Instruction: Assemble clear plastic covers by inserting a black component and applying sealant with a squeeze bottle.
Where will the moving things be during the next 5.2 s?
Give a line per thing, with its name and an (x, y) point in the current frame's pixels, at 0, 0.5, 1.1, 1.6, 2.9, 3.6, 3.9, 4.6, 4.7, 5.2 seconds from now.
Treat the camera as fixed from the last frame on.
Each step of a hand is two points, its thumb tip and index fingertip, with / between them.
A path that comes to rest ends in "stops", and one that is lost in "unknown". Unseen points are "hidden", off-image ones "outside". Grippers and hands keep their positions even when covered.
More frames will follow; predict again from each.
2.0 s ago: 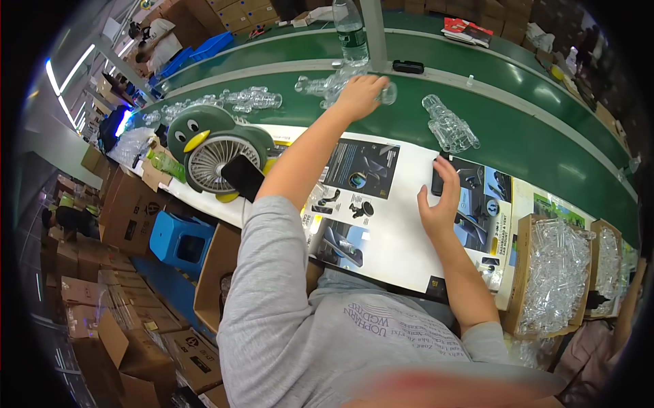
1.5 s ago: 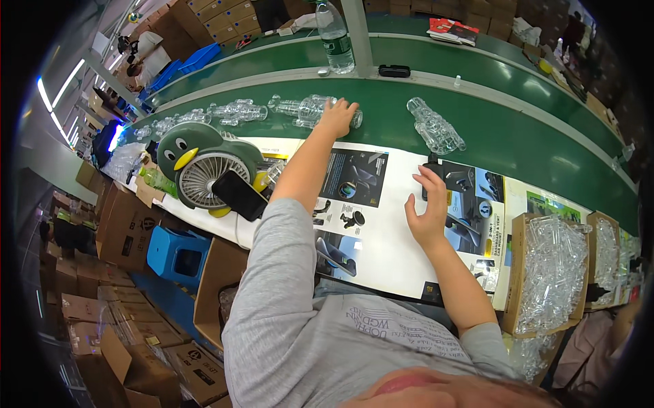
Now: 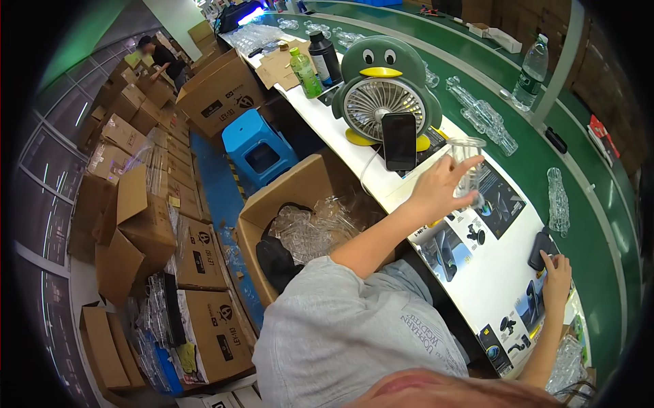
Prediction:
clear plastic cover with round rim: (467, 171) (484, 208) (484, 222) (488, 219) (523, 202) (533, 216) stops
black squeeze bottle: (541, 250) (541, 250) (539, 247) (560, 268) (559, 272) (557, 270) (556, 269) (561, 272) stops
left hand: (469, 192)/(477, 157) (472, 213)/(485, 180) (469, 223)/(494, 202) (495, 212)/(508, 202) (519, 202)/(522, 183) (523, 224)/(534, 206) stops
right hand: (552, 274)/(548, 252) (542, 269)/(535, 250) (546, 260)/(536, 243) (553, 272)/(569, 259) (560, 272)/(563, 263) (557, 271)/(560, 260) (556, 270)/(559, 259) (561, 272)/(565, 262) stops

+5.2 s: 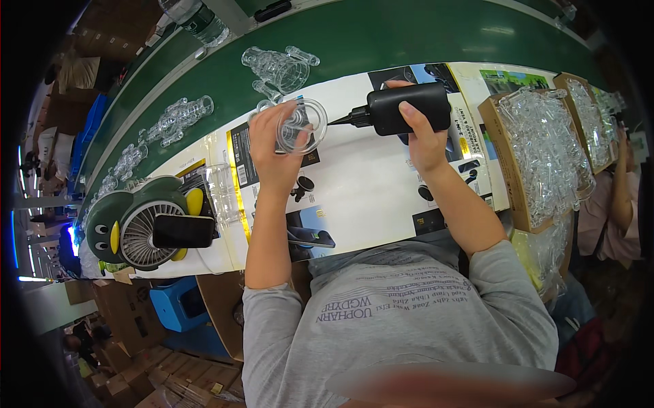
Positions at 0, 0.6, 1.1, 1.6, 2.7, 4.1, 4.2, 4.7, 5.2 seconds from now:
clear plastic cover with round rim: (296, 124) (299, 128) (305, 136) (307, 149) (311, 189) (317, 193) (316, 176) (310, 129) (365, 107)
black squeeze bottle: (402, 110) (403, 107) (406, 100) (402, 99) (394, 108) (390, 101) (394, 88) (366, 96) (356, 91)
left hand: (310, 127)/(294, 109) (301, 128)/(294, 115) (299, 145)/(295, 121) (300, 156)/(297, 126) (308, 175)/(322, 171) (309, 183)/(321, 170) (307, 174)/(316, 156) (298, 132)/(282, 112) (291, 71)/(285, 66)
right hand: (403, 108)/(394, 86) (404, 104)/(397, 83) (408, 95)/(399, 79) (405, 90)/(394, 81) (398, 99)/(382, 87) (396, 93)/(379, 80) (392, 88)/(384, 71) (376, 108)/(368, 76) (354, 136)/(353, 103)

